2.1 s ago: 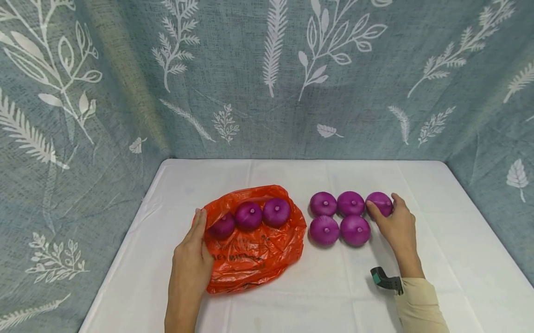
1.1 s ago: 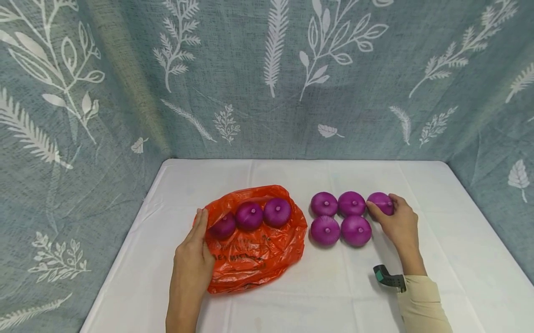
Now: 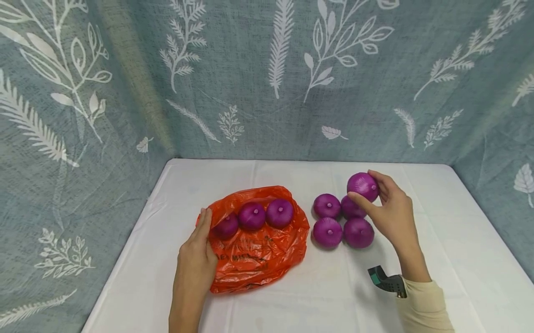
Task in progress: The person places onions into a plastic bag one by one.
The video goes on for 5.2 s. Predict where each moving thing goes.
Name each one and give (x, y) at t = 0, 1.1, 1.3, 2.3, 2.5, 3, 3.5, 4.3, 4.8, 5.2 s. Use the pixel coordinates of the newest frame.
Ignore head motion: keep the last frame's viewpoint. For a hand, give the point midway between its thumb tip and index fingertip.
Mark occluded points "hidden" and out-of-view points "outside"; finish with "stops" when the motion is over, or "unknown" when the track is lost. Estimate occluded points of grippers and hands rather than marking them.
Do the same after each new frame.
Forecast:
purple onion: (363, 188) (291, 212) (270, 221) (226, 247) (223, 247) stops
right hand: (346, 184) (274, 208) (255, 217) (210, 245) (208, 246) (205, 243) (205, 242) (213, 239) (238, 220) (276, 201)

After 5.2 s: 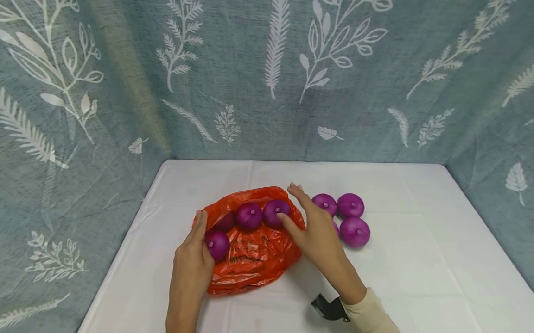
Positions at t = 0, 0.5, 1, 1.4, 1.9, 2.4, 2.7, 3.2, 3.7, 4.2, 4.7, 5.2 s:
purple onion: (355, 232) (355, 232) (355, 232) (355, 232) (355, 232) (356, 231) (355, 231) (354, 231) (355, 232) (358, 222) (336, 215) (295, 216)
right hand: (273, 201) (318, 198) (348, 208) (351, 219) (344, 228) (344, 227) (343, 227) (342, 226) (342, 227) (344, 218) (321, 210) (283, 212)

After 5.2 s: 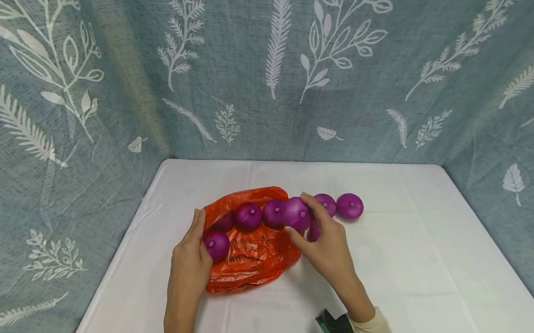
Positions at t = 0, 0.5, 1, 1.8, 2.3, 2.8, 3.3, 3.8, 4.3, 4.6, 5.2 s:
purple onion: (296, 215) (272, 219) (254, 230) (245, 237) stops
right hand: (283, 212) (257, 217) (239, 227) (231, 234) (229, 235) (228, 235) (226, 233) (225, 232) (230, 232) (236, 228) (272, 203)

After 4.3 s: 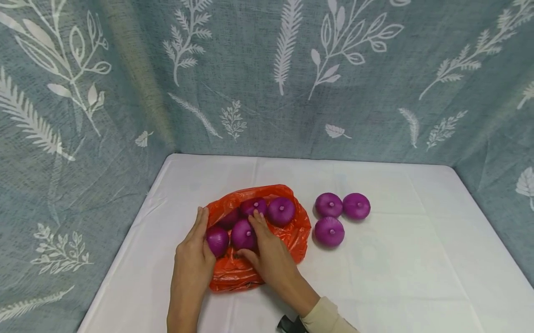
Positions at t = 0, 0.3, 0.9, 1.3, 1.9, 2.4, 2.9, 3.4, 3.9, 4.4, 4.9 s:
right hand: (235, 230) (241, 227) (278, 203) (313, 191) (349, 188) (350, 196) (346, 200) stops

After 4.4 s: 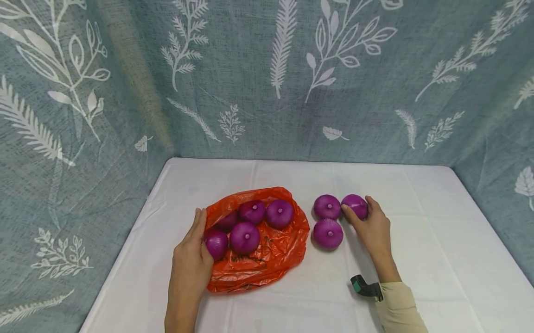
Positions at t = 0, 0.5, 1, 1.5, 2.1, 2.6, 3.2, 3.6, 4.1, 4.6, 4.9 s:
purple onion: (355, 207) (356, 207) (358, 193) (346, 188) (325, 191) (298, 206) (280, 219) (274, 230) (271, 233) stops
right hand: (343, 201) (344, 201) (345, 188) (332, 185) (311, 189) (284, 203) (264, 218) (258, 225) stops

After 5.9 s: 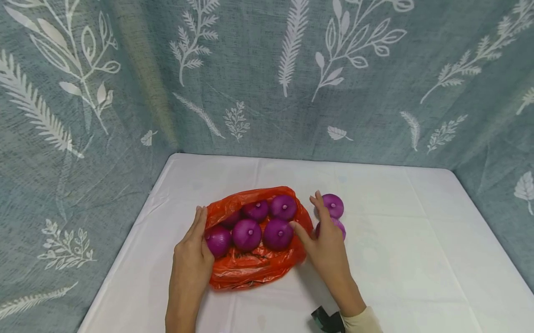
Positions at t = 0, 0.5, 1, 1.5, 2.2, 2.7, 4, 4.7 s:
purple onion: (338, 229) (338, 229) (338, 229) (332, 234) (328, 232) (329, 233) (318, 216) (279, 229)
right hand: (290, 209) (326, 205) (327, 224) (320, 229) (317, 226) (315, 229) (300, 212) (264, 226)

